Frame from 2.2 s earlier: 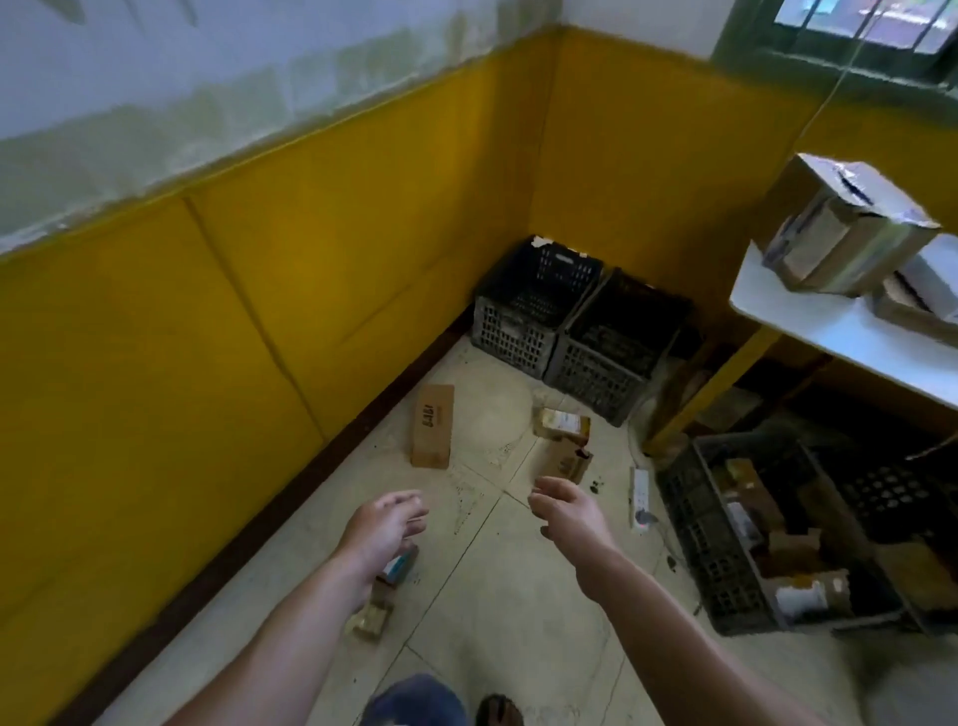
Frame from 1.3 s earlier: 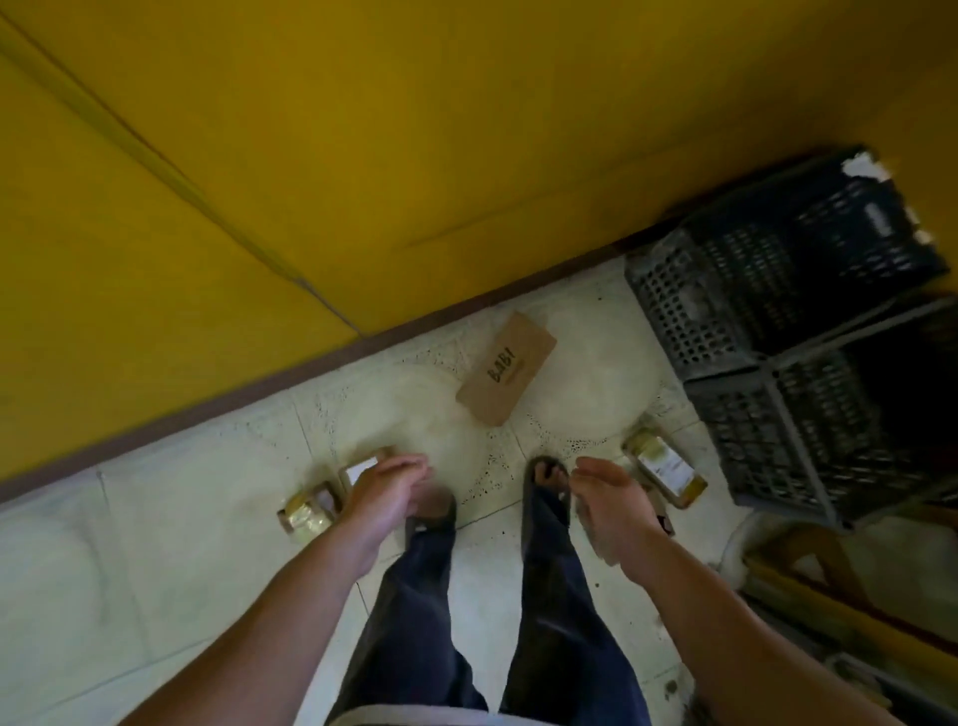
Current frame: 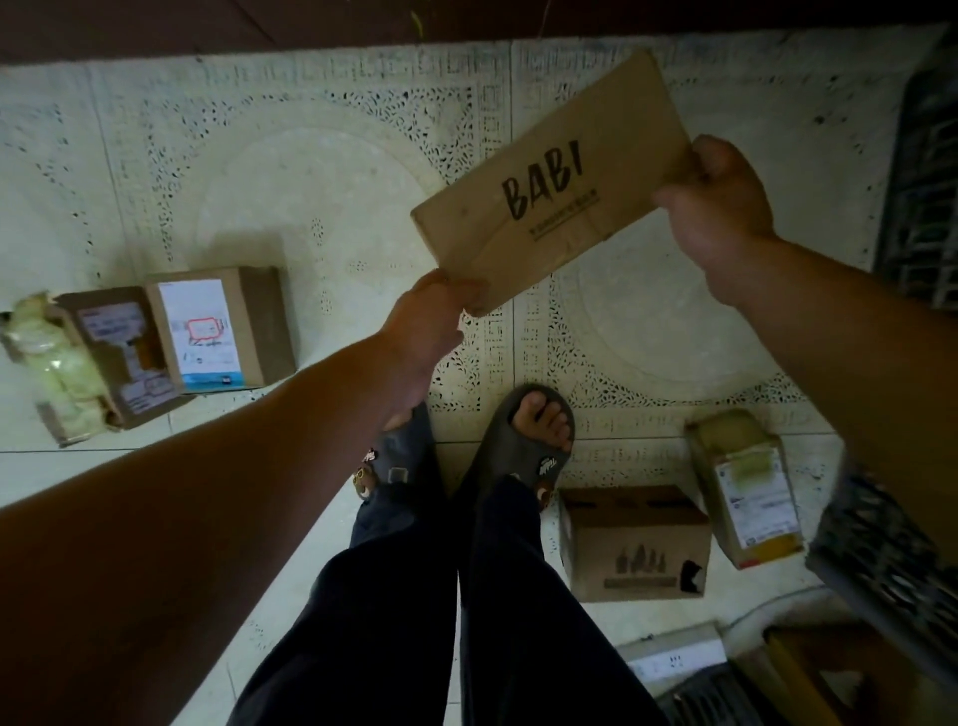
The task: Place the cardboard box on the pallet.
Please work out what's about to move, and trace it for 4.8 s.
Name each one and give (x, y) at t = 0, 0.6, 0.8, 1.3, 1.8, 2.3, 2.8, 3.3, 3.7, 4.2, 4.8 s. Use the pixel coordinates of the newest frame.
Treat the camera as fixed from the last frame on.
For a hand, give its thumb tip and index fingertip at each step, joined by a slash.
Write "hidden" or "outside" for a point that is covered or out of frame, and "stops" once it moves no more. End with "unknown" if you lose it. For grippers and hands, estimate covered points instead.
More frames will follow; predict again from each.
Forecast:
long BABI cardboard box: (554, 183) (502, 302) (488, 314) hidden hidden hidden hidden hidden hidden hidden hidden
left hand: (489, 285)/(471, 272) (279, 365)/(299, 307) outside unknown
right hand: (652, 191)/(671, 148) (709, 365)/(726, 338) (880, 536)/outside unknown

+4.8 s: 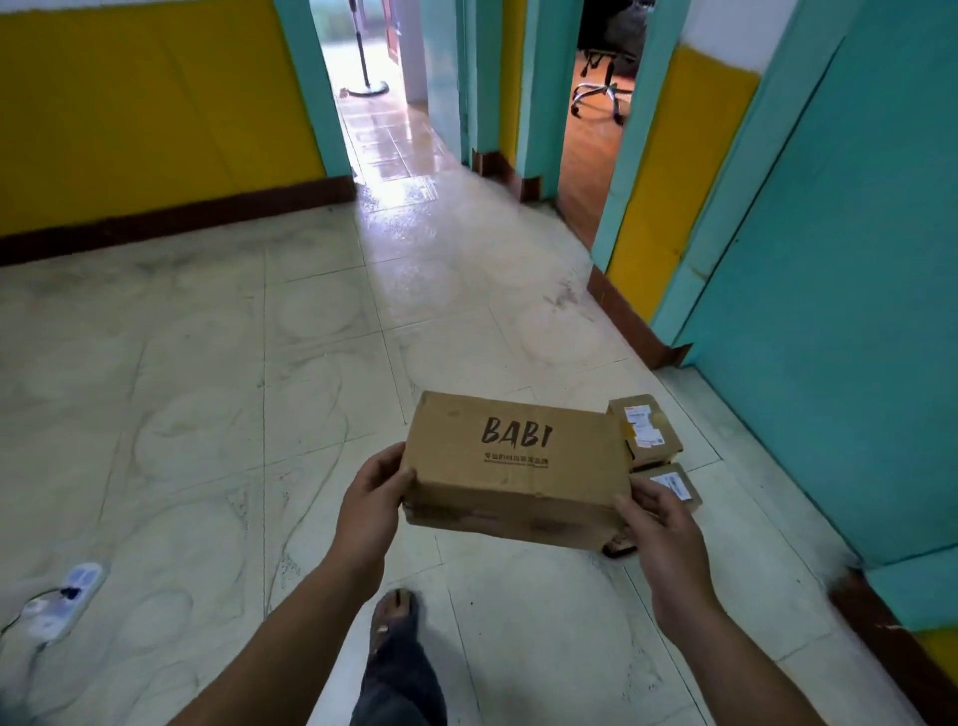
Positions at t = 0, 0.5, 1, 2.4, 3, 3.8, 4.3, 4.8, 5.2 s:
long BABI cardboard box: (516, 469) (520, 387) (559, 380) (586, 445) (591, 446) stops
left hand: (404, 466)/(412, 442) (438, 336)/(449, 328) (510, 324)/(519, 316) (566, 394)/(575, 391) (570, 395)/(578, 393) (587, 356)/(597, 354) (625, 266)/(639, 261) (680, 221)/(699, 218) (724, 268)/(747, 274)
right hand: (618, 494)/(622, 475) (561, 395)/(570, 382) (596, 388)/(609, 383) (605, 455)/(612, 452) (604, 456)/(612, 446) (609, 417)/(622, 410) (632, 320)/(654, 328) (662, 273)/(694, 283) (645, 348)/(683, 378)

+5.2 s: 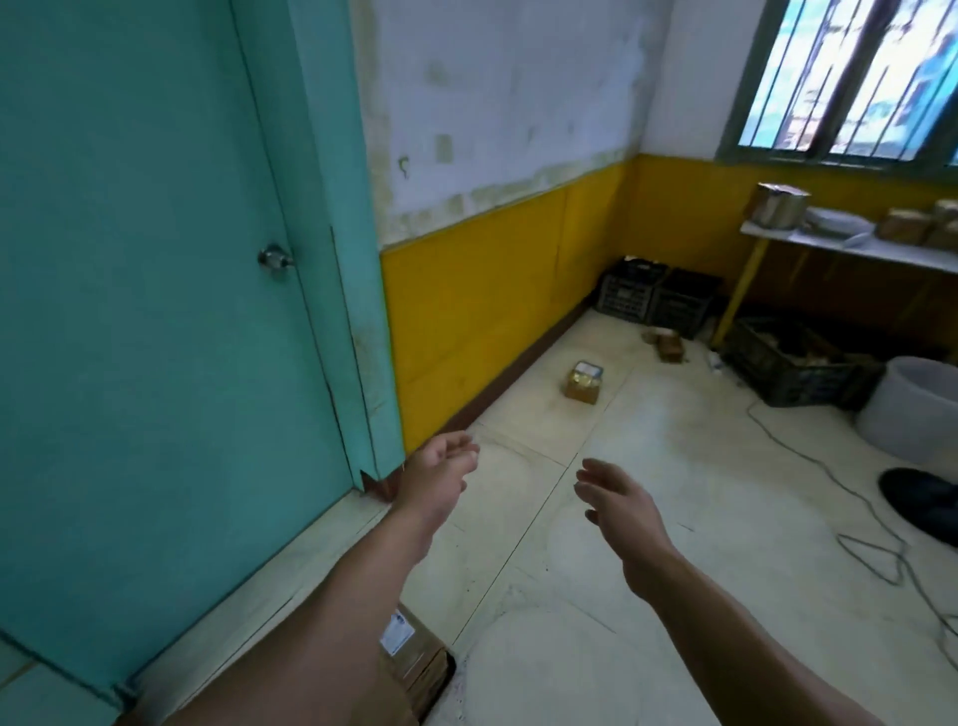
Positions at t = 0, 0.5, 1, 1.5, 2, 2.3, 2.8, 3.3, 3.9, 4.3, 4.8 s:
small box with yellow tape: (581, 388) (581, 388) (581, 388) (581, 388) (581, 388) (581, 388) (581, 388) (581, 388) (586, 388) (593, 375) (609, 310)
left hand: (472, 450)/(475, 434) (653, 393)/(655, 380) (644, 323)/(647, 320) (621, 288)/(623, 288) (605, 268)/(606, 269) (597, 265)/(599, 266) (584, 287)/(586, 289) (579, 344)/(577, 348) (579, 371)/(579, 371) (586, 355)/(586, 356) (601, 290)/(599, 292)
right hand: (581, 490)/(582, 462) (751, 434)/(747, 416) (711, 349)/(711, 343) (672, 302)/(673, 301) (647, 279)/(647, 282) (632, 273)/(632, 277) (616, 294)/(618, 300) (607, 352)/(607, 358) (598, 377)/(599, 376) (603, 357)/(604, 366) (623, 295)/(624, 297)

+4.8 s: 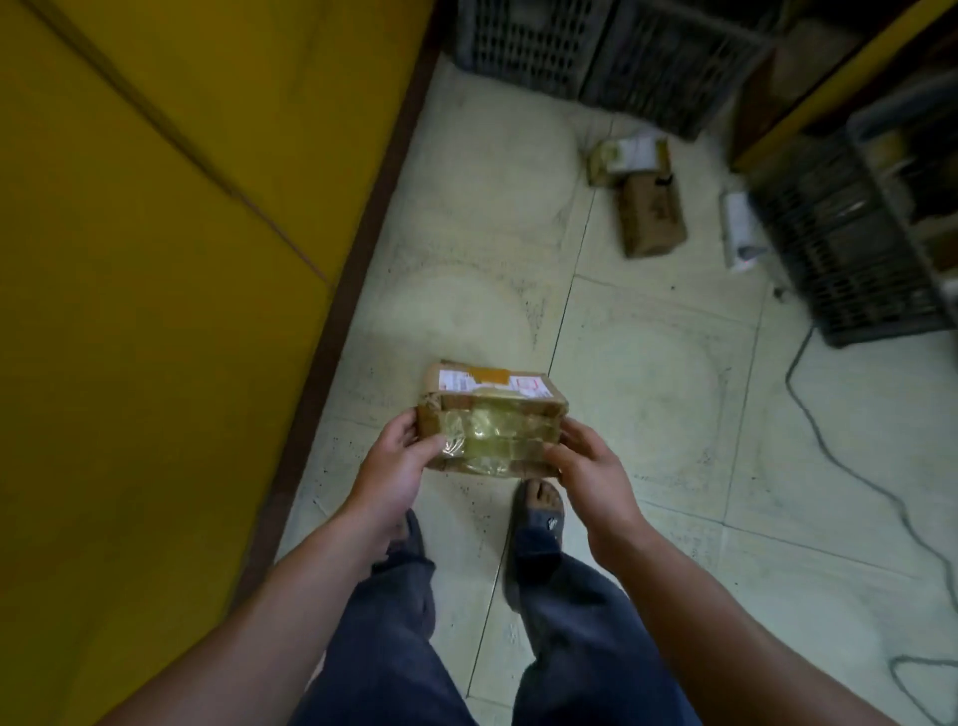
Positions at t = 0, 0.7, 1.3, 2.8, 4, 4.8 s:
small box with yellow tape: (493, 421) (580, 160) (584, 323) hidden outside outside
left hand: (444, 437)/(437, 408) (366, 162)/(385, 49) unknown
right hand: (544, 452)/(544, 421) (892, 223)/(887, 116) unknown

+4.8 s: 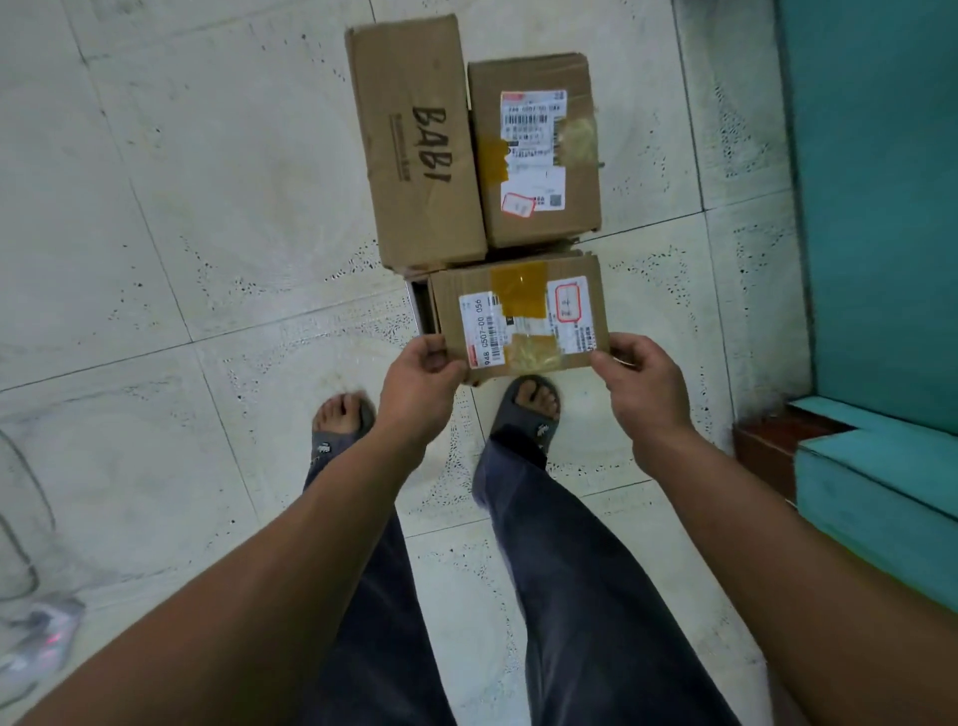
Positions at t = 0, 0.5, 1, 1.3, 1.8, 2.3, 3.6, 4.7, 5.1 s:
left hand: (461, 366)/(459, 347) (463, 346)/(459, 327) (453, 346)/(440, 322) (405, 353)/(397, 318) unknown
right hand: (591, 347)/(594, 335) (585, 325)/(588, 313) (606, 346)/(611, 329) (603, 351)/(604, 330) unknown

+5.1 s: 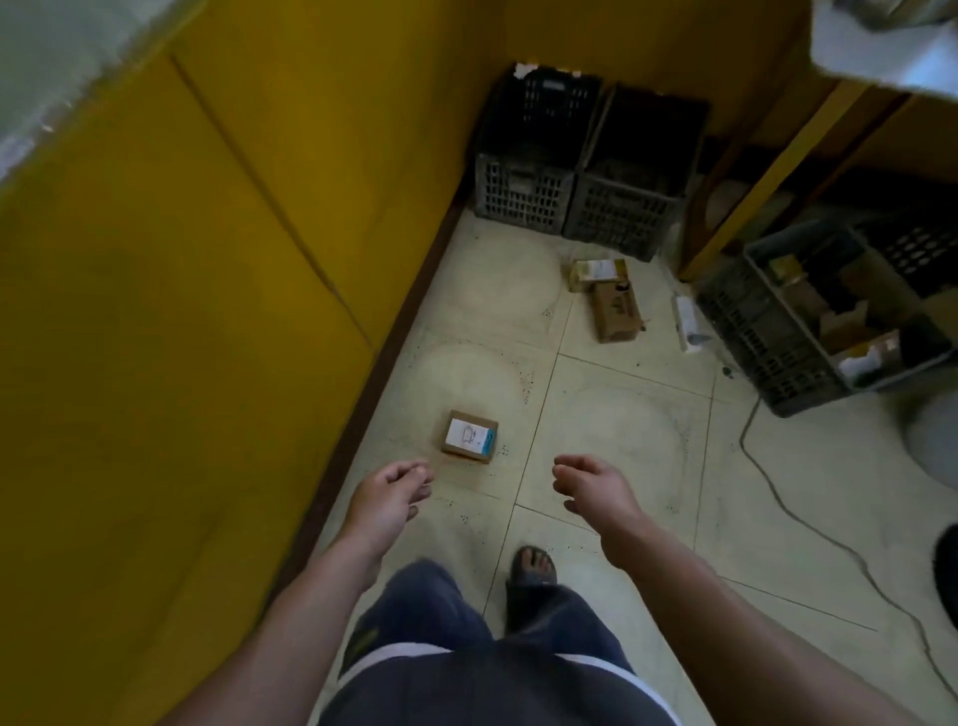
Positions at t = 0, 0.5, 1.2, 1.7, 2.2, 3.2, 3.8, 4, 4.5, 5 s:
small box with white and blue label: (470, 436) (470, 436) (470, 436) (473, 435) (484, 367) (466, 202) (406, 301) (337, 402) outside hidden
left hand: (420, 465)/(430, 460) (412, 393)/(418, 395) (450, 423)/(440, 420) (455, 431)/(458, 427) (454, 363)/(453, 352) (406, 211)/(406, 183) (373, 351)/(348, 330) (318, 489)/(283, 472) outside unknown
right hand: (559, 469)/(554, 458) (491, 412)/(493, 411) (484, 439)/(499, 437) (491, 442)/(495, 435) (508, 373)/(516, 360) (510, 203)/(516, 183) (488, 265)/(466, 252) (422, 343)/(392, 336) outside unknown

